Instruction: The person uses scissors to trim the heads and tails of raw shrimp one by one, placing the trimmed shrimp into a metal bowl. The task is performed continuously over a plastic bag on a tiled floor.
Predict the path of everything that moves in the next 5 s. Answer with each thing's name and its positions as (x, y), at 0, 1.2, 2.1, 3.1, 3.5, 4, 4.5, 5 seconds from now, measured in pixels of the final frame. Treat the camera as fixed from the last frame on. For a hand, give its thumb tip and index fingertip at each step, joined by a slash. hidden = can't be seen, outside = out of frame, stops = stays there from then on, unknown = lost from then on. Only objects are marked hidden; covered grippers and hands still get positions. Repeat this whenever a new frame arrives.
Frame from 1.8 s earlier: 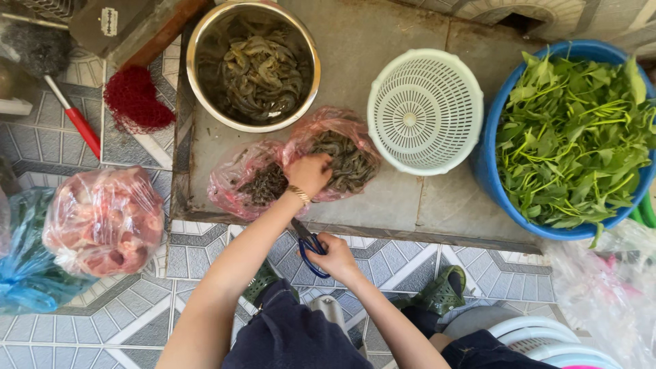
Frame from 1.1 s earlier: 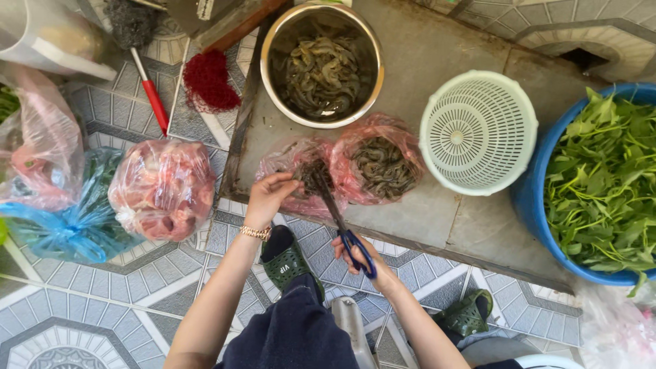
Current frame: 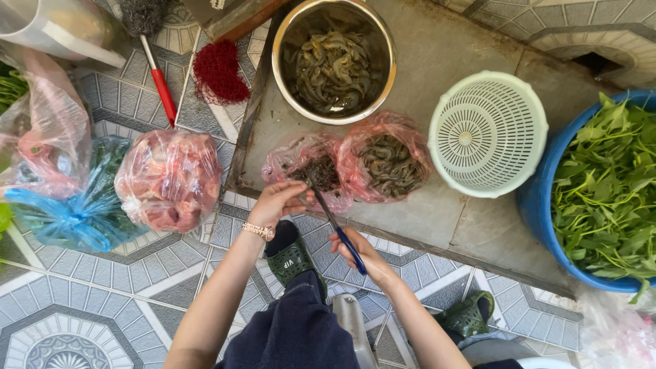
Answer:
blue-handled scissors: (337, 228) (338, 219) (336, 219) (344, 230) (351, 230) (358, 223) (344, 225) (343, 217)
raw shrimp: (305, 188) (292, 184) (289, 183) hidden hidden hidden hidden hidden
raw shrimp: hidden hidden hidden hidden (372, 158) (344, 161) (312, 180) (307, 182)
left hand: (300, 186)/(305, 186) (301, 194)/(301, 185) (301, 191)/(294, 183) (377, 157)/(383, 156) (377, 164)/(374, 158) (339, 157)/(344, 152) (305, 180)/(308, 175) (300, 183)/(304, 178)
right hand: (340, 245)/(331, 239) (335, 259)/(351, 226) (336, 259)/(353, 230) (344, 244)/(354, 243) (353, 245)/(353, 245) (363, 245)/(362, 246) (348, 254)/(341, 238) (345, 237)/(343, 237)

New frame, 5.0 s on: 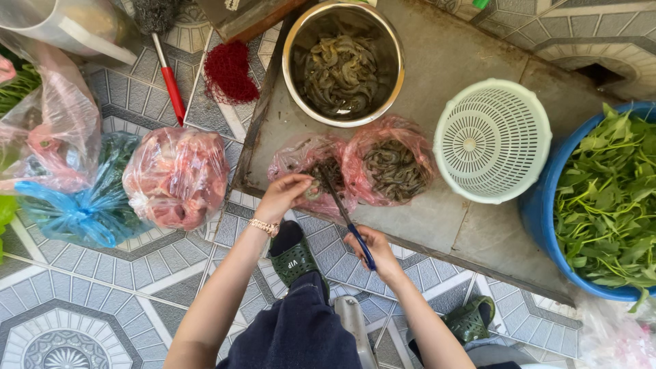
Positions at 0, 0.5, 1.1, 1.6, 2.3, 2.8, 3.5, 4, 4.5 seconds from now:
blue-handled scissors: (347, 220) (348, 220) (348, 223) (346, 222) (354, 221) (349, 232) (359, 232) (349, 227) (349, 221)
raw shrimp: (313, 184) (299, 191) (305, 190) (296, 188) (312, 185) hidden hidden hidden hidden
raw shrimp: hidden hidden hidden hidden hidden hidden (375, 162) (319, 180) (310, 187)
left hand: (306, 186)/(310, 181) (311, 202)/(309, 183) (309, 194)/(302, 186) (309, 196)/(303, 185) (312, 188)/(305, 180) (382, 159)/(386, 155) (380, 172)/(377, 163) (311, 185)/(314, 177) (306, 193)/(309, 183)
right hand: (349, 241)/(347, 241) (346, 261)/(364, 218) (349, 250)/(360, 241) (341, 260)/(358, 228) (352, 242)/(362, 243) (350, 248)/(358, 248) (361, 251)/(362, 251) (358, 251)/(342, 241) (351, 238)/(347, 240)

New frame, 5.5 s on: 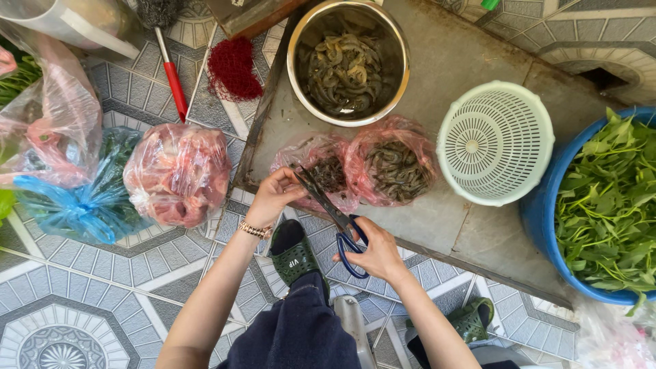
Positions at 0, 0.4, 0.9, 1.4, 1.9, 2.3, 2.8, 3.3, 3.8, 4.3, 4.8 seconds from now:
blue-handled scissors: (340, 219) (348, 221) (343, 225) (348, 231) (357, 227) (338, 227) (333, 217) stops
raw shrimp: (294, 182) (308, 185) hidden hidden hidden hidden hidden hidden hidden hidden hidden
raw shrimp: hidden hidden hidden hidden (347, 165) (305, 172) (303, 182) (289, 187) stops
left hand: (303, 191)/(298, 183) (303, 189)/(298, 183) (355, 122)/(352, 96) (384, 157)/(384, 158) (347, 169)/(349, 164) (293, 178)/(293, 169) (299, 189)/(299, 182) (298, 194)/(296, 188) (300, 190)/(295, 183) stops
right hand: (334, 259)/(354, 232) (344, 237)/(350, 236) (347, 242)/(348, 240) (347, 249)/(356, 248) (358, 250)/(359, 249) (340, 260)/(337, 241) (334, 236)/(335, 238) (337, 252)/(352, 226) (331, 255)/(348, 231) (335, 256)/(347, 232) (331, 252)/(351, 228)

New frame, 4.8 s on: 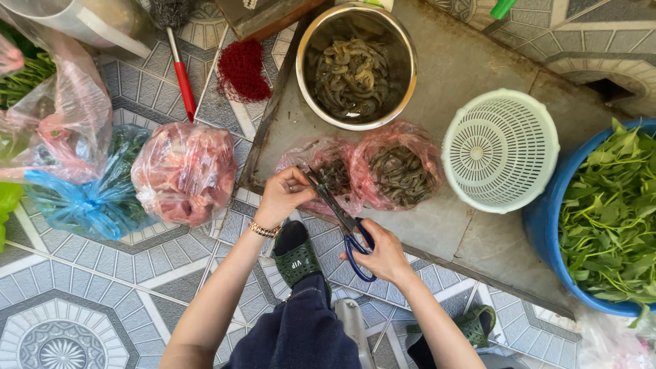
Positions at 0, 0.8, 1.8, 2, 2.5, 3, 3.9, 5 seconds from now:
blue-handled scissors: (347, 221) (351, 228) (358, 231) (369, 228) (345, 225) (352, 221) stops
raw shrimp: hidden hidden hidden (352, 159) (321, 184) (316, 182) (310, 184) (323, 162)
left hand: (313, 191)/(306, 186) (362, 114)/(362, 93) (375, 167)/(375, 166) (348, 166)/(347, 157) (315, 190)/(318, 183) (314, 188)/(315, 179) (317, 191)/(314, 183) (322, 166)/(315, 161)
right hand: (340, 255)/(360, 232) (354, 245)/(355, 242) (356, 251)/(366, 255) (367, 256)/(366, 244) (345, 245)/(339, 237) (350, 234)/(349, 238) (348, 251)/(359, 237) (355, 238)/(361, 237)

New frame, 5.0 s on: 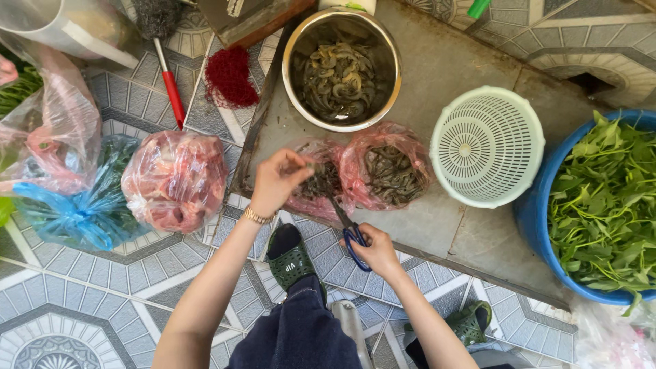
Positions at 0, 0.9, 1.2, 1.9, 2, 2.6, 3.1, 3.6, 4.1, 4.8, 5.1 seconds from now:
raw shrimp: hidden hidden (344, 160) (310, 190) (307, 187) (294, 185) (299, 188) (293, 184) (308, 187) hidden hidden
left hand: (310, 169)/(302, 165) (368, 172)/(374, 160) (343, 167)/(344, 156) (304, 194)/(307, 188) (301, 193)/(304, 185) (302, 194)/(305, 186) (303, 193)/(303, 186) (303, 194)/(301, 186) (303, 190)/(299, 184) (372, 164)/(374, 163) (382, 158)/(381, 154)
right hand: (347, 240)/(353, 239) (349, 250)/(358, 249) (355, 251)/(356, 248) (337, 240)/(339, 242) (339, 241)/(339, 243) (333, 257)/(351, 224) (338, 252)/(347, 237) (334, 259)/(353, 230) (345, 241)/(352, 238) (339, 251)/(352, 251) (342, 250)/(352, 250)

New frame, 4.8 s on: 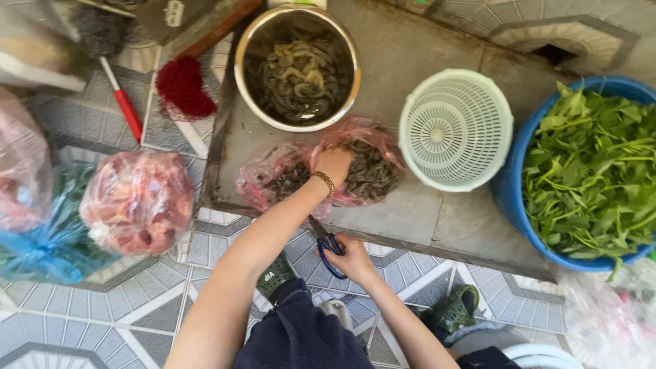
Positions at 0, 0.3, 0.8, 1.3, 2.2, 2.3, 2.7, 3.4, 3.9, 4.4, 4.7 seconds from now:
blue-handled scissors: (322, 236) (324, 233) (337, 232) (314, 227) (318, 222) (316, 223) (314, 223) (309, 222) (321, 224) (321, 236) (325, 234)
raw shrimp: hidden hidden (332, 166) (284, 190) (264, 199) (261, 197) (262, 195) (259, 193) (273, 167) hidden hidden
left hand: (345, 159)/(348, 158) (356, 152)/(355, 148) (339, 172)/(335, 165) (274, 197)/(278, 188) (274, 205)/(273, 197) (275, 204)/(272, 197) (272, 200)/(269, 193) (273, 201)/(269, 193) (273, 172)/(267, 164) (365, 181)/(366, 183) (365, 180)/(364, 179)
right hand: (320, 252)/(333, 250) (322, 252)/(334, 250) (333, 249)/(339, 250) (320, 251)/(310, 241) (318, 260)/(332, 233) (315, 262)/(330, 232) (316, 250)/(327, 239) (311, 259)/(327, 231) (321, 241)/(326, 237) (319, 253)/(331, 247) (322, 253)/(337, 248)

